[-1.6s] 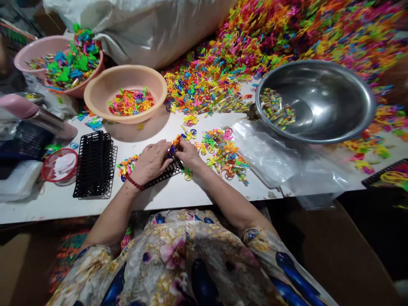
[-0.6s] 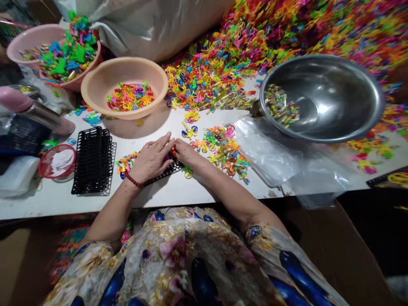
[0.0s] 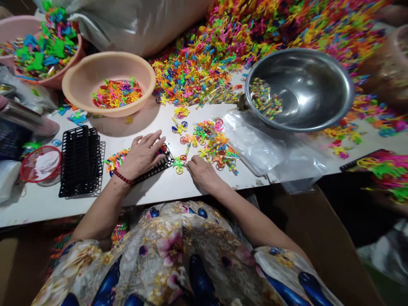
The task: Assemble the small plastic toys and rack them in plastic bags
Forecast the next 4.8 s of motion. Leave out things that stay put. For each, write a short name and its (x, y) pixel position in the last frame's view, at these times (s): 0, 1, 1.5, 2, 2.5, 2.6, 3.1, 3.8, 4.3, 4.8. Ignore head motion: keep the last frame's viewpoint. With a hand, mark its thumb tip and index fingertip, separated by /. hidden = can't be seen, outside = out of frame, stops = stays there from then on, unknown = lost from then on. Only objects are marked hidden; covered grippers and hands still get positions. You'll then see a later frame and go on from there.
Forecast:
black plastic rack: (147, 167) (148, 166) (149, 162) (151, 155) stops
green toy bicycle: (179, 165) (169, 147) (163, 137) hidden hidden hidden hidden hidden hidden hidden
red, orange and yellow toy bicycle: (186, 144) (186, 144) (190, 142) (179, 160) (139, 180) (139, 181) (140, 181) (141, 183) (141, 181) (142, 178)
yellow-green toy bicycle: hidden hidden hidden hidden hidden hidden hidden (206, 158) (195, 160) (193, 152)
left hand: (165, 155)/(168, 139) (167, 153)/(171, 137) (167, 137)/(161, 121) (141, 153)/(145, 134) (133, 170)/(138, 156) (132, 171)/(138, 156) (134, 173)/(142, 161) (140, 175)/(140, 159) (137, 177)/(139, 162) (136, 176)/(141, 161)
right hand: (191, 167)/(190, 169) (169, 148)/(165, 148) (184, 149)/(185, 145) (181, 162)/(181, 160) (146, 180)/(144, 173) (147, 181)/(144, 176) (147, 181)/(142, 181) (185, 171)/(180, 167) (201, 164)/(201, 165) (193, 161)/(193, 163)

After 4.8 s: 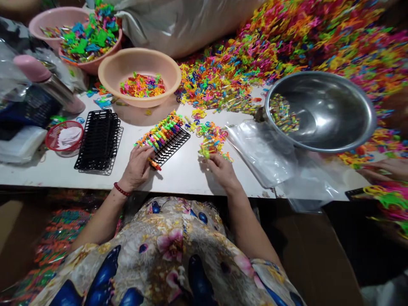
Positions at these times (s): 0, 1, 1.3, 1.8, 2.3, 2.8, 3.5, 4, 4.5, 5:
black plastic rack: (166, 144) (166, 143) (166, 144) (166, 144) (166, 142) (167, 141) (166, 145) (167, 146) (166, 151) (167, 152)
red, orange and yellow toy bicycle: (154, 164) (153, 163) (153, 163) (153, 163) (154, 163) (155, 164) (155, 172) (155, 173) (142, 169) hidden
orange toy bicycle with red wheels: (214, 153) (166, 187) (166, 188) (178, 173) (175, 161) (164, 158) (162, 172) (163, 170) (146, 167) (147, 169)
yellow-green toy bicycle: (205, 150) (173, 163) stops
left hand: (148, 162)/(156, 148) (143, 170)/(143, 158) (158, 195)/(158, 189) (170, 180)/(173, 184) (151, 173)/(151, 158) (151, 165)/(154, 151) (149, 171)/(155, 161) (149, 173)/(153, 161) (135, 163)/(141, 154) (148, 175)/(150, 158)
right hand: (204, 159)/(202, 161) (179, 179)/(176, 172) (175, 181)/(171, 180) (174, 183)/(173, 179) (168, 163)/(168, 163) (158, 160)/(157, 159) (161, 175)/(153, 171) (156, 173)/(154, 172) (148, 169)/(144, 170) (149, 168)/(147, 169)

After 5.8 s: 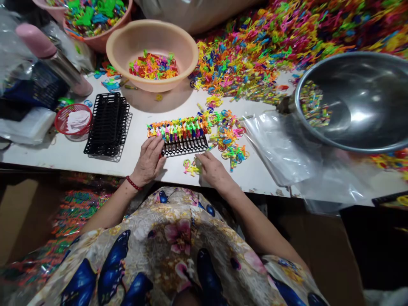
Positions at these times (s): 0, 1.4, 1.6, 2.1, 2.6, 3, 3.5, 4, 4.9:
yellow-green toy bicycle: (191, 167) (165, 153) (165, 152) (167, 151) hidden hidden hidden hidden hidden
blue and orange toy bicycle: hidden hidden hidden hidden hidden (227, 135) (186, 152) (171, 153) (173, 155)
left hand: (163, 159)/(163, 141) (161, 158)/(166, 141) (160, 158)/(166, 141) (163, 159)/(167, 140) (166, 157)/(173, 145) (166, 156)/(175, 146) (166, 154)/(172, 140) (164, 155)/(170, 138) (170, 159)/(177, 145)
right hand: (200, 165)/(192, 162) (165, 155)/(160, 156) (165, 156)/(160, 155) (164, 155)/(161, 155) (196, 144)/(195, 138) (222, 144)/(221, 145) (179, 153)/(178, 151) (168, 154)/(165, 154) (200, 151)/(201, 147)

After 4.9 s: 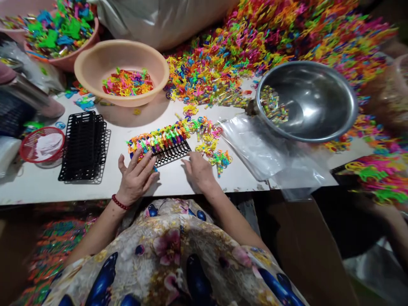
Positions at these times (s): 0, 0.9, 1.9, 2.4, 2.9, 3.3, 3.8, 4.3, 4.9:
yellow toy bicycle: (205, 149) hidden (156, 163) hidden hidden hidden hidden hidden hidden
yellow toy bicycle with dark wheels: hidden hidden (204, 151) (204, 151) (204, 151) (204, 150) (198, 150) (205, 150) (204, 138)
left hand: (153, 172)/(157, 159) (156, 170)/(159, 155) (157, 170)/(162, 152) (158, 166)/(171, 157) (161, 164)/(169, 155) (162, 169)/(169, 157) (160, 170)/(166, 156) (156, 166)/(164, 150) (156, 166)/(164, 151)

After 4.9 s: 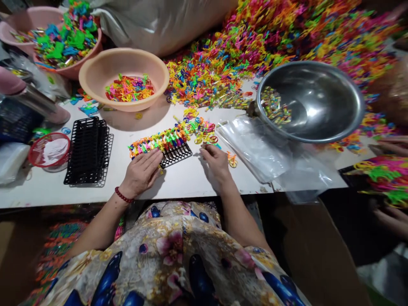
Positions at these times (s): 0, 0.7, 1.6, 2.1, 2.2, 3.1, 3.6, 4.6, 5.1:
black plastic rack: (163, 153) (166, 149) (167, 151) (166, 152) (166, 151) (167, 151) (167, 150) (166, 146) (167, 146)
yellow toy bicycle with dark wheels: (207, 140) (167, 163) (169, 163) hidden hidden hidden hidden hidden hidden
green and blue toy bicycle: (222, 156) (222, 156) (222, 156) (222, 156) (206, 145) (170, 164) hidden hidden hidden
orange toy bicycle with blue wheel: (231, 159) (231, 159) (231, 159) (231, 159) (231, 159) (231, 159) (221, 160) (174, 164) (175, 166)
left hand: (159, 169)/(167, 153) (160, 169)/(166, 151) (167, 171)/(177, 155) (168, 173)/(174, 153) (168, 173)/(173, 153) unknown
right hand: (200, 150)/(202, 152) (163, 166)/(163, 169) (175, 164)/(169, 159) (217, 155)/(213, 157) (206, 156)/(202, 153) (166, 164)/(160, 160) (223, 170)/(224, 166) (172, 162)/(165, 159) (170, 161)/(165, 159)

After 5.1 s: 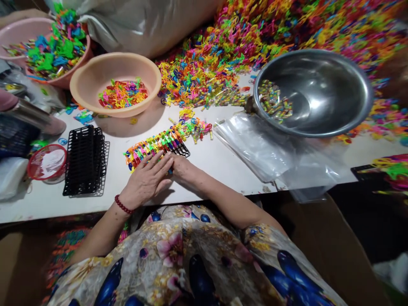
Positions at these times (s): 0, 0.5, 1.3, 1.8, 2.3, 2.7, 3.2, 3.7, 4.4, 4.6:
light blue and orange toy bicycle: hidden hidden hidden (195, 126) (196, 143) (175, 163) (174, 165) (170, 168) hidden hidden
green and yellow toy bicycle: hidden hidden hidden hidden hidden (188, 129) (188, 129) (188, 129) (195, 130) (203, 133)
right hand: (165, 167)/(160, 165) (203, 133)/(202, 134) (213, 135)/(213, 132) (191, 126)/(194, 125) (196, 146)/(195, 139) (171, 166)/(167, 161) (170, 166)/(166, 164) (166, 167)/(162, 164) (198, 138)/(196, 135) (198, 144)/(196, 142)

